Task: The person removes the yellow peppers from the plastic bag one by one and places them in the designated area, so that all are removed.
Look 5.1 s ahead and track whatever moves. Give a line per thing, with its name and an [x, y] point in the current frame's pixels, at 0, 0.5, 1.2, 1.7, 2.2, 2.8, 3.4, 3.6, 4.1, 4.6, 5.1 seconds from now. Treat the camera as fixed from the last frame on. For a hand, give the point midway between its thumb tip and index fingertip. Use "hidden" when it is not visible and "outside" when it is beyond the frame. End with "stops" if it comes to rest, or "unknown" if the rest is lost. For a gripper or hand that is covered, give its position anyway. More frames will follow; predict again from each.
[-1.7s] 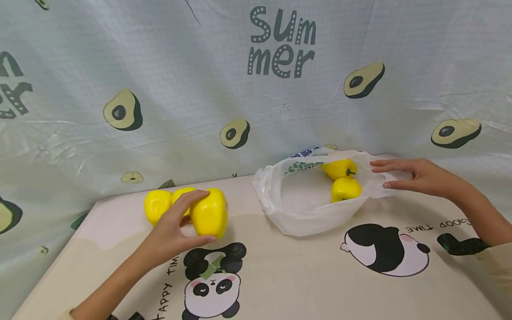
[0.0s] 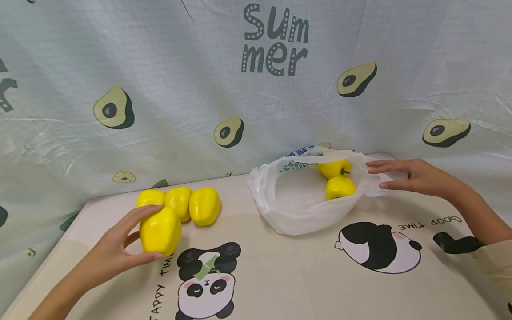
yellow bell pepper: [161, 232] [156, 235] [152, 238] [149, 240] [144, 241] stops
left hand: [161, 231] [155, 233] [150, 237] [147, 239] [139, 241] [134, 239] [132, 240] [133, 241] [134, 238] stops

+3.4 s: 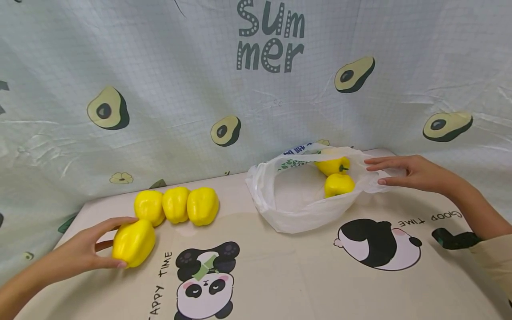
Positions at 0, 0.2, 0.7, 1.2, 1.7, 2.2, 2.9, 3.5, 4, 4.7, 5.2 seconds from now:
left hand: [129, 241] [130, 242] [131, 239] [134, 242] [135, 241] [135, 238] [152, 219] [200, 221] [241, 226] [280, 195] [300, 182]

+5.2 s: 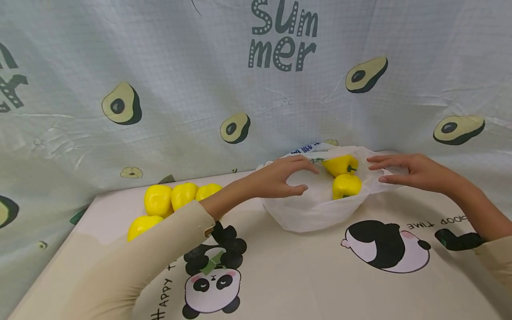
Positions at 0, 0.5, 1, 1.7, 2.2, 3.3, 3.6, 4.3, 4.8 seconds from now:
yellow bell pepper: [347, 186] [347, 186] [347, 186] [347, 186] [347, 185] [334, 179] [330, 177] [330, 173] [319, 172]
left hand: [309, 181] [324, 175] [332, 171] [343, 174] [345, 183] [344, 179] [339, 179] [334, 170] [323, 167]

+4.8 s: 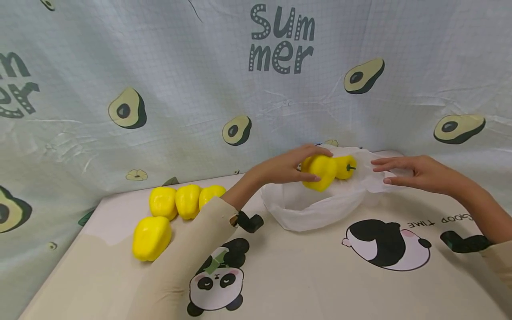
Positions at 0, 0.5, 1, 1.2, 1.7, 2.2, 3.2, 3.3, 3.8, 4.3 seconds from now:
yellow bell pepper: [318, 172] [302, 168] [284, 176] [276, 181] [254, 191] [232, 193] [212, 203] [211, 204] [202, 207] [191, 209]
left hand: [322, 168] [304, 167] [284, 177] [276, 182] [254, 191] [232, 195] [212, 205] [211, 206] [202, 209] [192, 210]

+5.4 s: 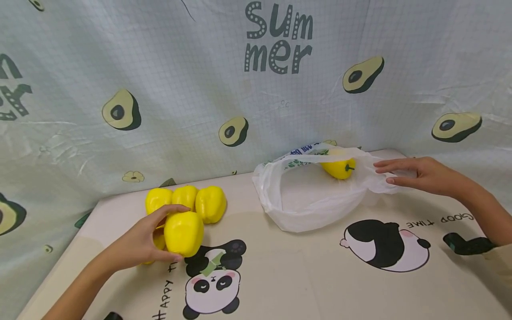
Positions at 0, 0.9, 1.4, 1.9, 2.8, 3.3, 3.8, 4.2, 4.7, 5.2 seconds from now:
left hand: [184, 232] [181, 238] [183, 236] [188, 230] [179, 233] [181, 228] [202, 207] [253, 192] [297, 179] [323, 180]

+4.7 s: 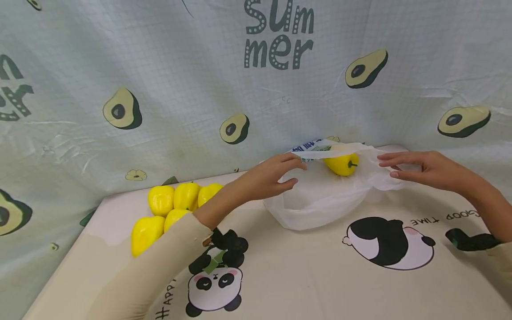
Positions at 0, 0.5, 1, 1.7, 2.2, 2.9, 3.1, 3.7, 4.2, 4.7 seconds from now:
yellow bell pepper: [342, 163] [342, 163] [342, 163] [339, 163] [335, 170] [336, 172] [333, 174] [330, 173] [318, 165] [289, 167]
left hand: [298, 177] [325, 178] [338, 169] [339, 162] [337, 171] [335, 175] [333, 174] [329, 174] [316, 167] [287, 167]
right hand: [382, 172] [380, 171] [377, 169] [368, 168] [372, 170] [374, 172] [377, 172] [377, 170] [374, 170] [373, 172]

